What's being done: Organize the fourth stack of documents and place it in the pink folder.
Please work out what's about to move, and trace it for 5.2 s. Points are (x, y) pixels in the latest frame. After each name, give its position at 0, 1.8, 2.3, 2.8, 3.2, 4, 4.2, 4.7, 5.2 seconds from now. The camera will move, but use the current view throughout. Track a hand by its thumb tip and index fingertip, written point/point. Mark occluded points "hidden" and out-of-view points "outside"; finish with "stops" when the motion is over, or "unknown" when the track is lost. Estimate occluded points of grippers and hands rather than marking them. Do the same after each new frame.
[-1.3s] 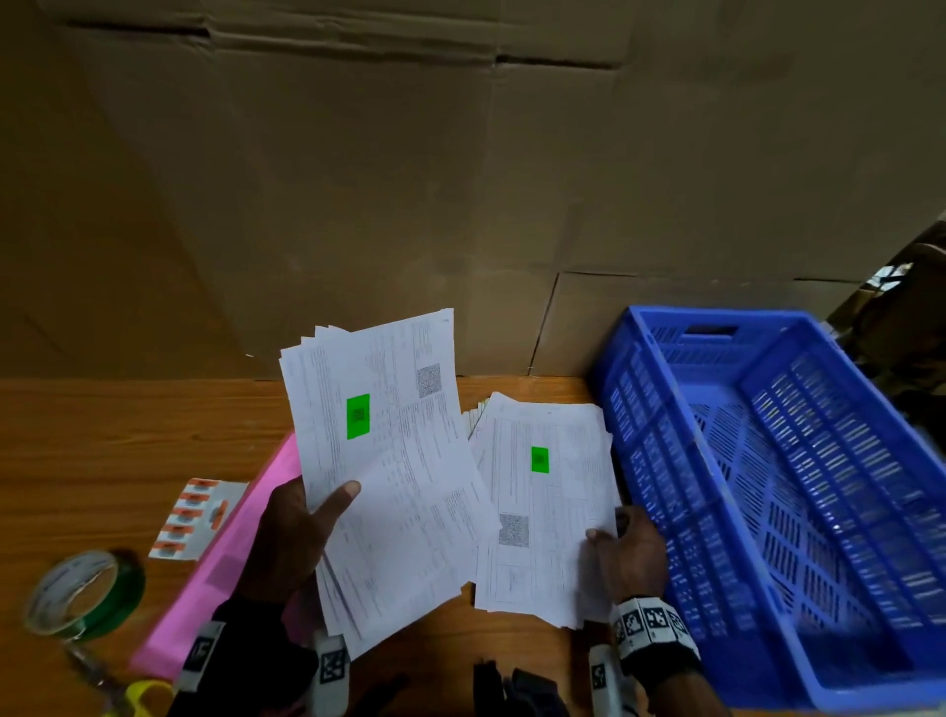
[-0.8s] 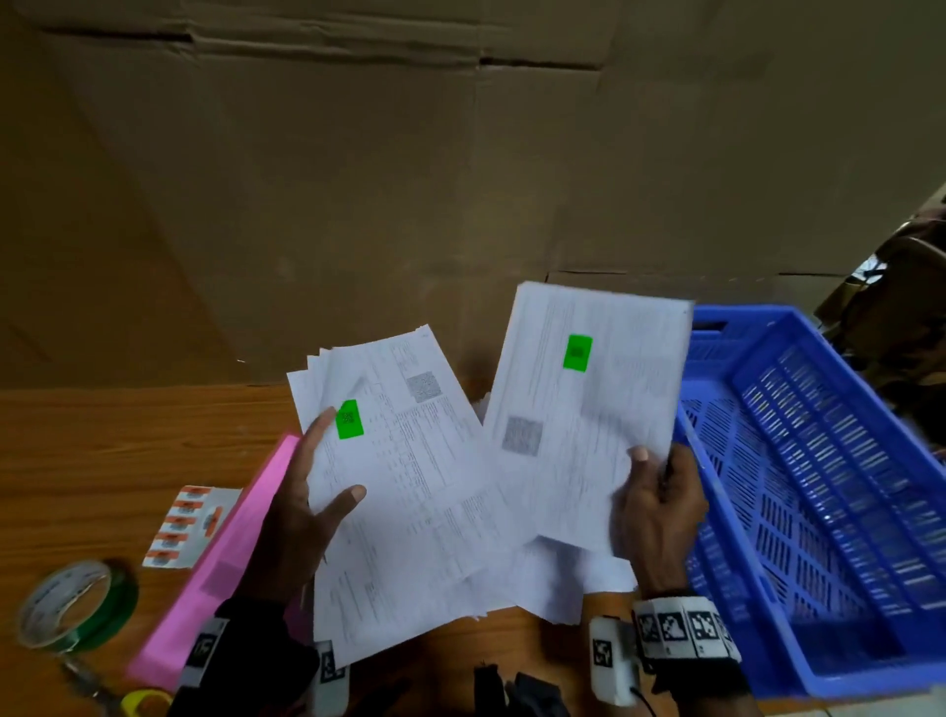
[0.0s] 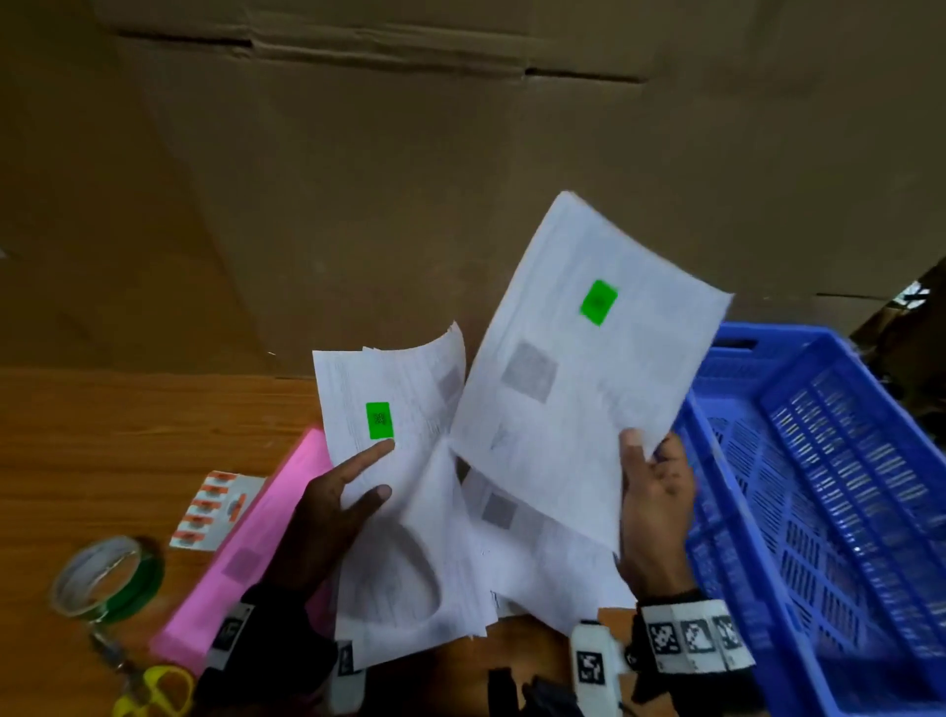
stack of printed documents (fourth): (402, 503) (416, 499) (399, 516) (396, 525) (405, 552) (466, 538) (486, 559) (491, 626) (488, 662)
printed sheet with green sticker: (584, 370) (431, 478) (414, 495) (404, 503) hidden hidden hidden hidden hidden
printed sheet with QR code: (540, 554) (572, 523) (568, 511) (552, 449) (408, 554) hidden hidden hidden hidden
left hand: (396, 478)/(396, 443) (394, 487)/(351, 405) (389, 492)/(386, 437) (386, 485)/(402, 457) (382, 540)/(386, 495) (396, 568)/(391, 550) (435, 611)/(434, 608) (424, 653)/(406, 629) (429, 649)/(390, 591)
right hand: (632, 434)/(629, 418) (625, 541)/(626, 535) (639, 522)/(638, 526) (641, 465)/(633, 449) (481, 544)/(492, 527) (497, 603)/(521, 571) (532, 640)/(560, 598) (547, 678)/(569, 638) (533, 690)/(568, 652)

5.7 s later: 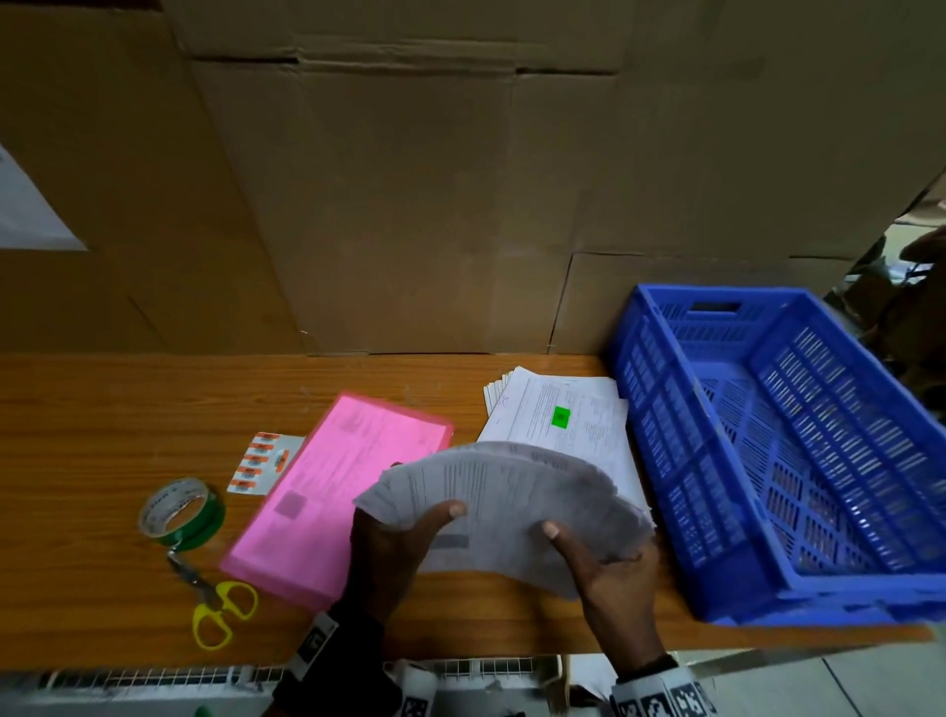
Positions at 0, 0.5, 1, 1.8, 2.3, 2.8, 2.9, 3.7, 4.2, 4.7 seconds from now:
stack of printed documents (fourth): (503, 513) (498, 511) (500, 539) (507, 532) (511, 536) (507, 519) (512, 520) (512, 499) (511, 522) (508, 518)
left hand: (465, 517)/(438, 490) (469, 532)/(434, 504) (452, 521)/(429, 469) (448, 513)/(425, 462) (452, 497)/(424, 439) (464, 562)/(452, 527) (469, 556)/(452, 517) (482, 516)/(453, 477) (471, 506)/(439, 467) (458, 504)/(440, 479)
right hand: (541, 537)/(579, 505) (535, 550)/(556, 510) (546, 543)/(559, 514) (583, 528)/(584, 491) (590, 513)/(590, 475) (520, 569)/(541, 540) (522, 557)/(547, 530) (555, 509)/(563, 485) (549, 531)/(573, 497) (550, 530)/(568, 500)

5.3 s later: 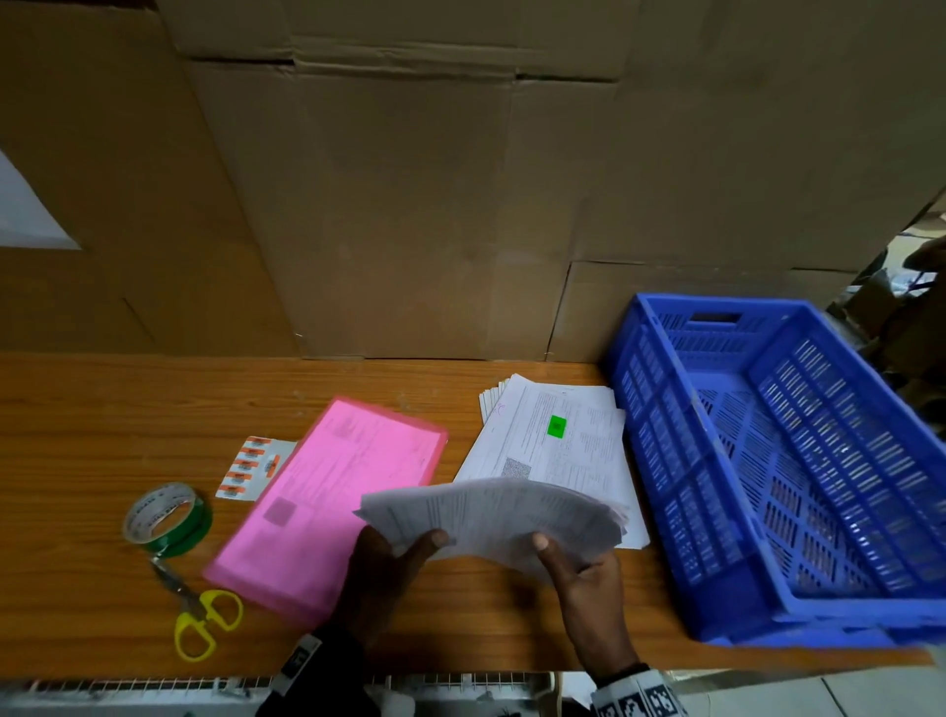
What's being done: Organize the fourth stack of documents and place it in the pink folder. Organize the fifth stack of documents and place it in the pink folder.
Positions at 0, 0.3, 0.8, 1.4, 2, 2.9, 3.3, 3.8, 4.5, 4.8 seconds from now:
stack of printed documents (fourth): (491, 520) (490, 525) (481, 527) (520, 542) (450, 542) (421, 528) (420, 531) (409, 487) hidden hidden
pink plastic folder: (325, 503) (325, 503) (325, 503) (332, 500) (323, 495) (327, 499) (324, 495) (323, 496) (318, 491) (326, 481)
left hand: (444, 544)/(430, 523) (447, 558)/(428, 524) (431, 524)/(418, 488) (380, 564)/(377, 537) (333, 547)/(354, 545) (350, 587)/(376, 539) (360, 552)/(385, 505) (370, 561)/(386, 509) (371, 545)/(397, 505) (378, 506)/(394, 494)
right hand: (528, 538)/(547, 514) (528, 546)/(542, 527) (536, 529)/(531, 508) (561, 543)/(565, 528) (493, 538)/(488, 537) (434, 515)/(442, 503) (434, 538)/(430, 527) (384, 530)/(369, 540) (391, 529)/(380, 545) (458, 493)/(465, 532)

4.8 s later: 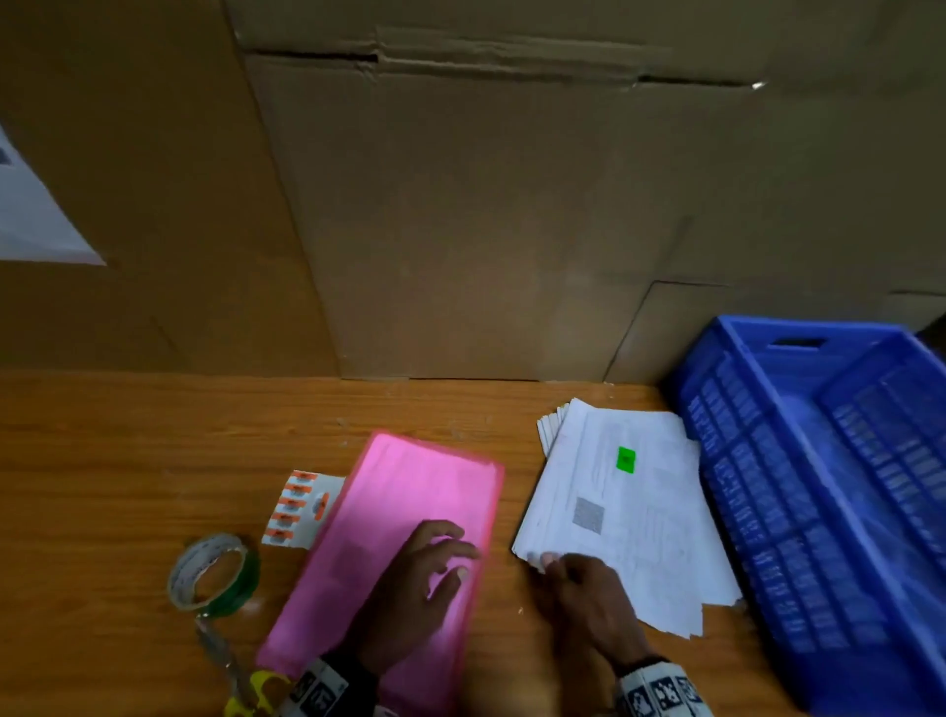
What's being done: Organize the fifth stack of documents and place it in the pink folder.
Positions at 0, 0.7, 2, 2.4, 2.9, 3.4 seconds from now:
stack of printed documents (fifth): (618, 514) (620, 509) (559, 488) (510, 460) (502, 458) (497, 463)
left hand: (461, 571)/(481, 561) (569, 518)/(574, 492) (533, 476)/(555, 452) (491, 464)/(503, 439) (502, 463)/(505, 437) (503, 459)/(504, 433)
right hand: (543, 551)/(550, 594) (687, 549)/(707, 568) (680, 535)/(711, 533) (681, 546)/(696, 553) (709, 535)/(722, 534) (726, 518)/(732, 519)

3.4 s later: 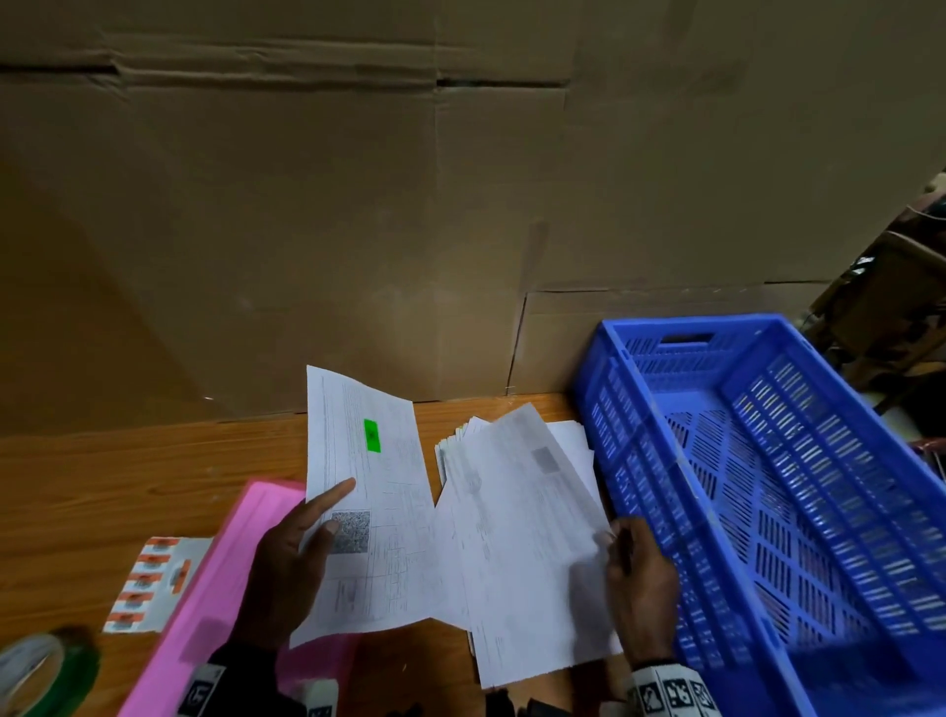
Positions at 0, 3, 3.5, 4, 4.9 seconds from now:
stack of printed documents (fifth): (370, 506) (347, 520) (358, 523) (370, 526) (361, 529)
printed sheet with QR code: hidden (519, 540) (523, 542) (525, 546) (567, 491)
left hand: (338, 518)/(351, 481) (317, 538)/(261, 455) unknown
right hand: (605, 538)/(608, 540) (555, 563)/(584, 544) (588, 547)/(595, 549) (611, 542)/(617, 536) (650, 496)/(643, 508)

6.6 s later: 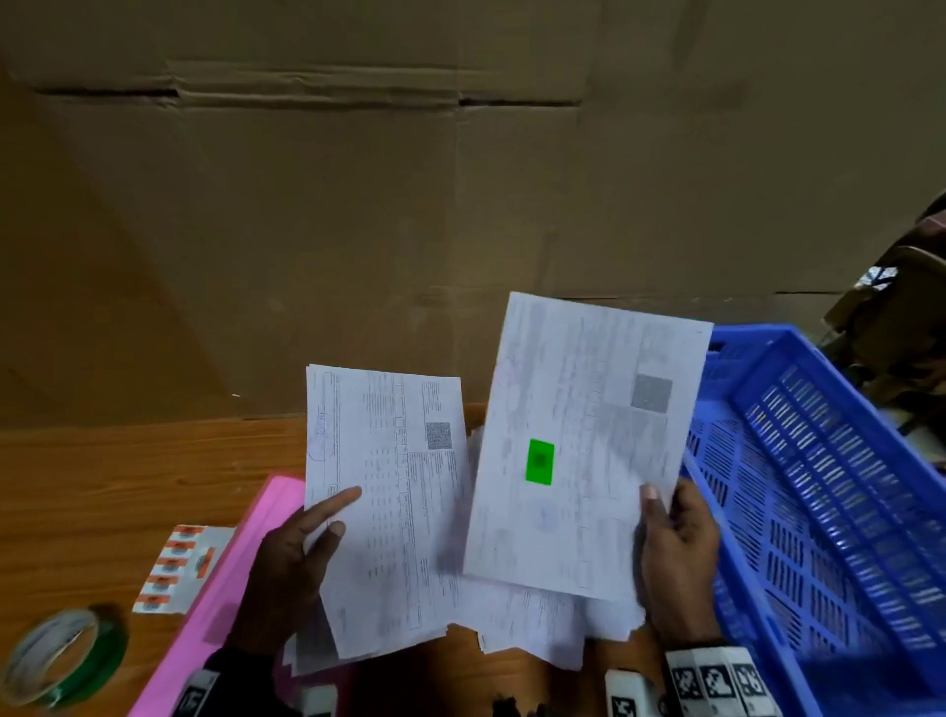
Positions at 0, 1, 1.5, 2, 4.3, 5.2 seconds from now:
stack of printed documents (fifth): (384, 514) (358, 519) (361, 525) (364, 532) (366, 530) (408, 520)
printed sheet with green sticker: (584, 448) (362, 514) (364, 522) (365, 529) hidden hidden
printed sheet with QR code: hidden (527, 543) (535, 542) (539, 549) (373, 522) hidden
printed sheet with QR code: hidden hidden hidden hidden (550, 547) (437, 506)
left hand: (344, 521)/(359, 489) (321, 513)/(311, 478) unknown
right hand: (649, 488)/(644, 472) (575, 567)/(593, 563) (601, 561)/(609, 556) (597, 551)/(606, 563) (613, 564)/(614, 563) (549, 528)/(565, 532)

